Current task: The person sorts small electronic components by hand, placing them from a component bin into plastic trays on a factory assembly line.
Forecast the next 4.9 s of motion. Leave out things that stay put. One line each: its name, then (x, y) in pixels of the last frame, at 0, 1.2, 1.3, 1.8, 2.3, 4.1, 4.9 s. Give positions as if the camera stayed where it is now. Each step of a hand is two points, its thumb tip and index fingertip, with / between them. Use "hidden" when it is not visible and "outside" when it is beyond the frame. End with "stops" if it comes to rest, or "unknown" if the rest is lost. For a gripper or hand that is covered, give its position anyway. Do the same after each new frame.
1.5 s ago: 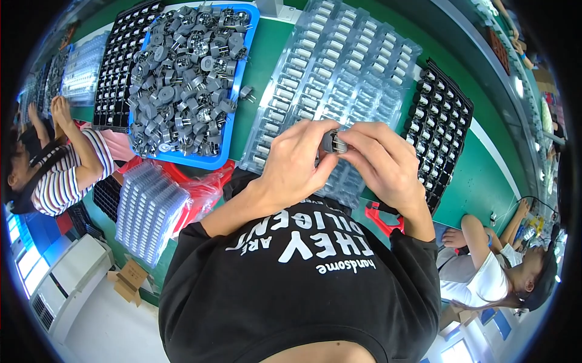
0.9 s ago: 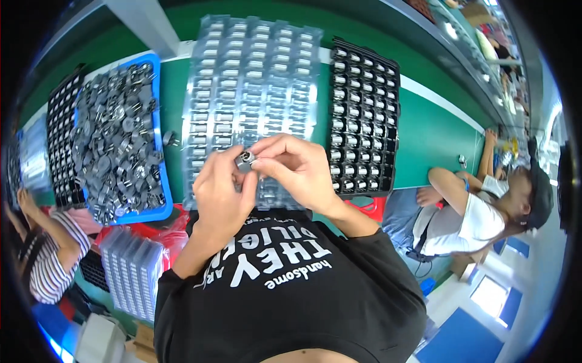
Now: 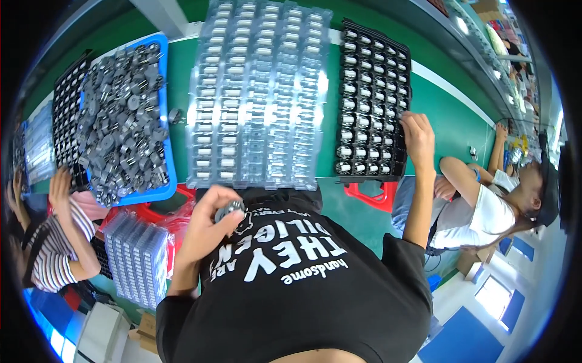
gray round two-pin socket: (233, 208) (202, 119) (205, 120) (220, 122) (243, 136) (248, 142) (252, 142)
small white cylindrical component: hidden hidden (232, 121) (246, 101) (250, 133) (251, 142) hidden
left hand: (239, 213)/(239, 198) (198, 129)/(206, 107) (199, 127)/(207, 104) (229, 132)/(210, 114) (244, 151)/(235, 131) (242, 153)/(237, 126) (250, 152)/(243, 129)
right hand: (406, 123)/(407, 120) (243, 106)/(233, 99) (237, 118)/(225, 104) (250, 109)/(240, 89) (258, 140)/(251, 123) (257, 148)/(247, 136) (263, 151)/(256, 133)

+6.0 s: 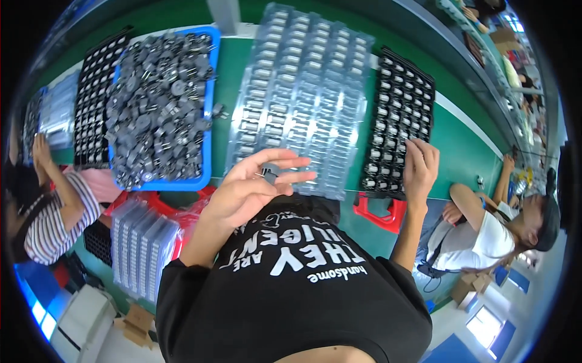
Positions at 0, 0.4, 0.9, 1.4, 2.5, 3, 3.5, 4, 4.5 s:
gray round two-pin socket: (270, 173) (262, 167) (253, 159) (244, 151) (264, 154) (269, 159) (313, 176) (352, 161) (414, 167)
gray round two-pin socket: hidden hidden hidden (243, 178) (263, 181) (266, 180) (271, 163) (276, 145) (281, 128)
left hand: (276, 191)/(296, 154) (267, 182)/(272, 152) (254, 177)/(263, 144) (250, 154)/(268, 151) (239, 136)/(275, 143) (245, 139)/(276, 144) (304, 152)/(309, 178) (362, 161)/(353, 156) (283, 136)/(294, 123)
right hand: (411, 152)/(409, 142) (288, 140)/(272, 132) (288, 138)/(277, 132) (280, 145)/(276, 140) (278, 169)/(270, 147) (273, 166)/(267, 146) (318, 185)/(321, 163) (355, 173)/(358, 164) (417, 178)/(419, 173)

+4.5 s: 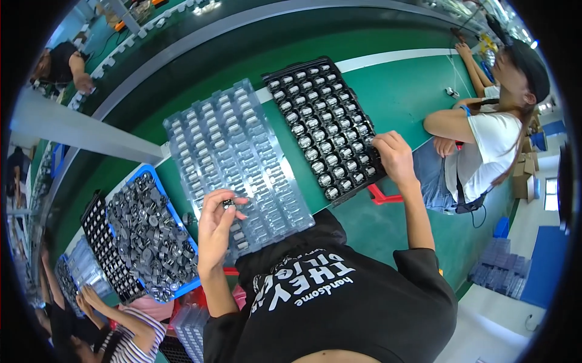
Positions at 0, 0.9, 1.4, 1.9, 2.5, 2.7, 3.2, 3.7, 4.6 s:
gray round two-pin socket: (228, 204) (213, 247) (210, 241) (221, 248) (227, 243) (232, 243) (257, 218) (382, 157) hidden
small white cylindrical component: hidden hidden (222, 230) hidden hidden hidden (258, 217) (381, 156) hidden
left hand: (234, 208)/(235, 193) (207, 257)/(205, 238) (210, 252)/(203, 231) (213, 256)/(217, 236) (223, 246)/(221, 230) (228, 246)/(227, 231) (260, 223)/(255, 212) (221, 238)/(214, 230) (220, 233)/(212, 223)
right hand: (380, 147)/(377, 142) (249, 219)/(239, 215) (227, 228)/(221, 222) (234, 245)/(217, 237) (241, 243)/(223, 234) (244, 243)/(226, 236) (268, 218)/(258, 210) (392, 162)/(390, 157) (296, 151)/(292, 145)

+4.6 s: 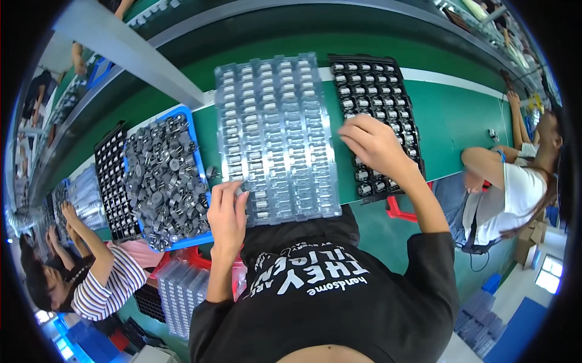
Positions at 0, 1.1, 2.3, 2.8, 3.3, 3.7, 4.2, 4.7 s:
gray round two-pin socket: hidden hidden (256, 207) (263, 208) (340, 157) (420, 178) (418, 180) (418, 165)
left hand: (242, 196)/(237, 183) (199, 193)/(188, 186) (237, 212)/(250, 192) (242, 212)/(256, 194) (273, 193)/(271, 180) (213, 188)/(210, 181) (221, 186)/(221, 181) (230, 187)/(229, 181)
right hand: (346, 139)/(345, 132) (322, 92)/(319, 88) (265, 210)/(249, 200) (270, 210)/(253, 201) (354, 160)/(352, 157) (425, 191)/(424, 181) (419, 195)/(423, 192) (395, 172)/(390, 179)

